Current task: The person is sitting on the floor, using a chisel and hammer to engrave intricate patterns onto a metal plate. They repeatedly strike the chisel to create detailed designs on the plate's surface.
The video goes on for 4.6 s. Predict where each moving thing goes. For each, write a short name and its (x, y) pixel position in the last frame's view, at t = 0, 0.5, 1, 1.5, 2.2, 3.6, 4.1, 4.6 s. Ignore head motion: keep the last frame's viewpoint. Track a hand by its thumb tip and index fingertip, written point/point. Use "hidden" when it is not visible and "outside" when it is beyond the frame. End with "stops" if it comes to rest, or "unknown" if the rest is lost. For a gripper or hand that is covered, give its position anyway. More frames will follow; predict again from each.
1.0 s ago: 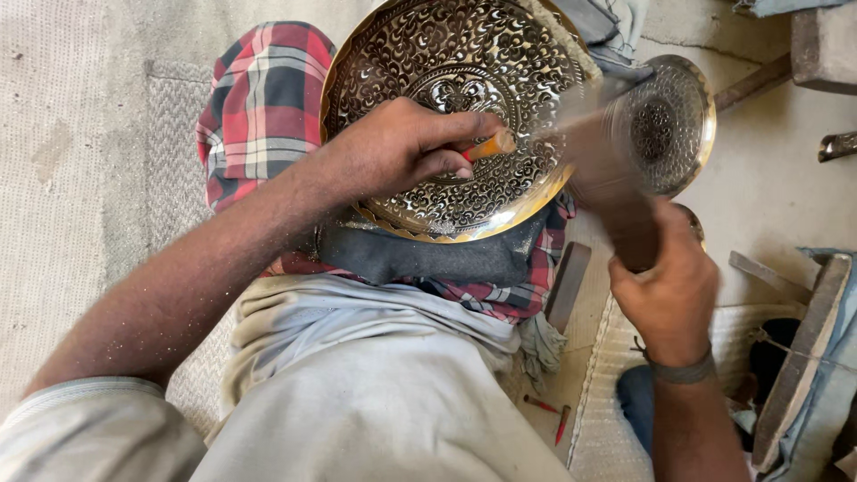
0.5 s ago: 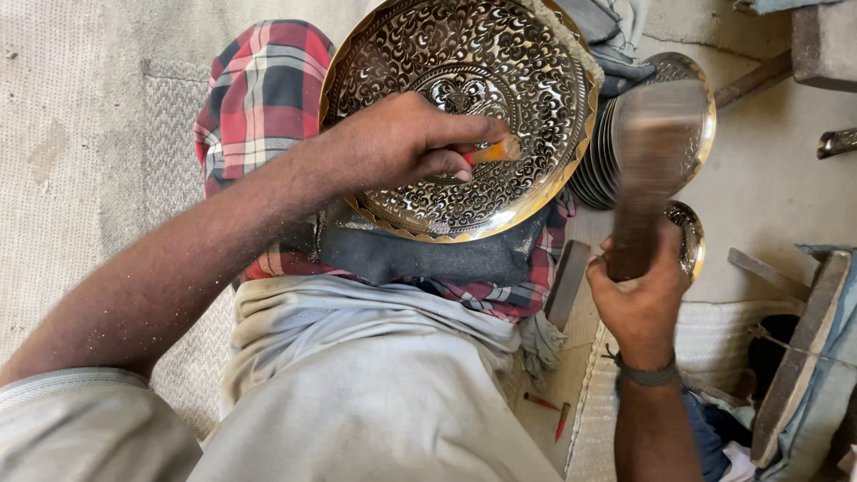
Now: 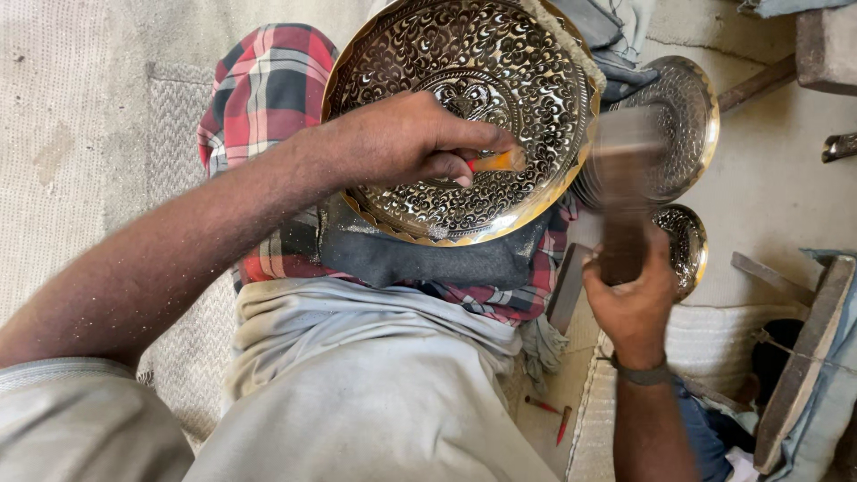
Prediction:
dark wooden mallet stick: (624, 201) (573, 214) (659, 227) (685, 213) (683, 200) (674, 227) (578, 228) (690, 264)
left hand: (471, 181)/(515, 143) (469, 190)/(519, 156) (464, 191)/(514, 163) (466, 181)/(509, 141) (469, 181)/(508, 144) (466, 185)/(516, 155) (475, 189)/(521, 156) (473, 195)/(524, 167)
right hand: (588, 258)/(627, 219) (573, 262)/(614, 225) (577, 265)/(613, 236) (592, 255)/(640, 225) (590, 251)/(638, 209) (572, 259)/(620, 227) (569, 280)/(605, 249) (572, 273)/(612, 249)

